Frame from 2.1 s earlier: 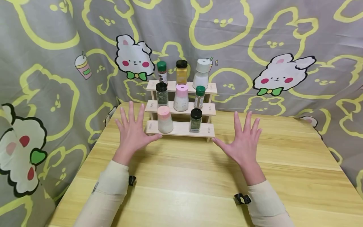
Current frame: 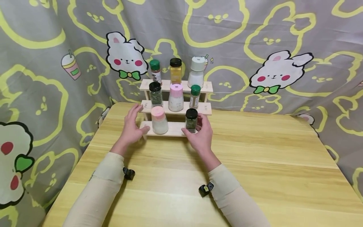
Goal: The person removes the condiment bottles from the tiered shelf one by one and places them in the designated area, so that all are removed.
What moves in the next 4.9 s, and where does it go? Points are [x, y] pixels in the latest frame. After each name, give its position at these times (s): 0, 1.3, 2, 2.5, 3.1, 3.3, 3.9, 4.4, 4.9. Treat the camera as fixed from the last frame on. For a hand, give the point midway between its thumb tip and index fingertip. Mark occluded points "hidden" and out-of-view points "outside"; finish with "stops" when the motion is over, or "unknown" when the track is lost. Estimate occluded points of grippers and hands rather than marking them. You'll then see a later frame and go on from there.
black-capped jar of green herbs: [191, 121] [191, 121] [194, 123] [200, 125] [210, 128] [212, 128] [221, 127] [228, 125] [232, 122]
right hand: [189, 121] [189, 122] [193, 123] [198, 126] [208, 129] [211, 130] [220, 129] [228, 127] [232, 123]

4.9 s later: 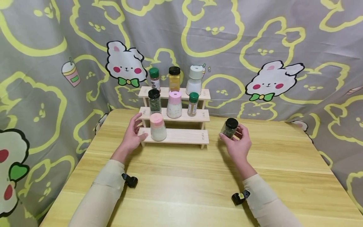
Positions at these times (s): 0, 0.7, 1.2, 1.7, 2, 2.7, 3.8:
black-capped jar of green herbs: [230, 128] [230, 123] [229, 120] [226, 119] stops
right hand: [229, 129] [230, 124] [229, 121] stops

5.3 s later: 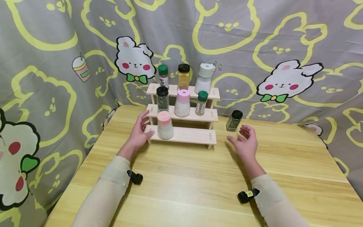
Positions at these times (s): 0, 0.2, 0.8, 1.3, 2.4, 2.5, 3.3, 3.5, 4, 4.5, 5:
right hand: [236, 132] [234, 133] [229, 137] [224, 139] [209, 135] [207, 135] [191, 132] [189, 131] [182, 127] [173, 125] [166, 124]

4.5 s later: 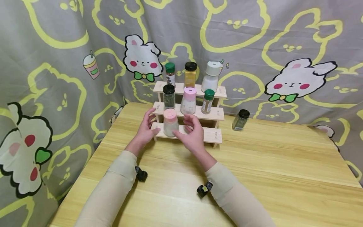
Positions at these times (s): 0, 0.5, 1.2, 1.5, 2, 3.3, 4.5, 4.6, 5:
shaker with peach-pink cap: [171, 123] [171, 123] [171, 123] [171, 123] [171, 124] [180, 128] [198, 132] [199, 132] [207, 134]
right hand: [179, 123] [172, 122] [170, 122] [170, 122] [170, 123] [181, 127] [199, 133] [200, 133] [209, 135]

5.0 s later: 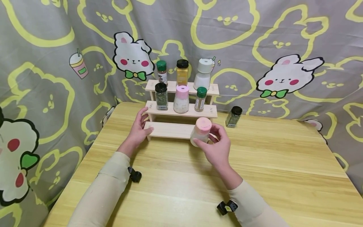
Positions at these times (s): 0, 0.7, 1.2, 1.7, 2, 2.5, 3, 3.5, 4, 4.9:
shaker with peach-pink cap: [201, 132] [215, 132] [224, 132] [233, 134] [239, 134] [247, 133] [249, 132] [251, 130] [252, 127] [251, 123]
right hand: [202, 133] [217, 133] [226, 133] [235, 134] [241, 134] [248, 133] [251, 132] [253, 129] [254, 126] [254, 122]

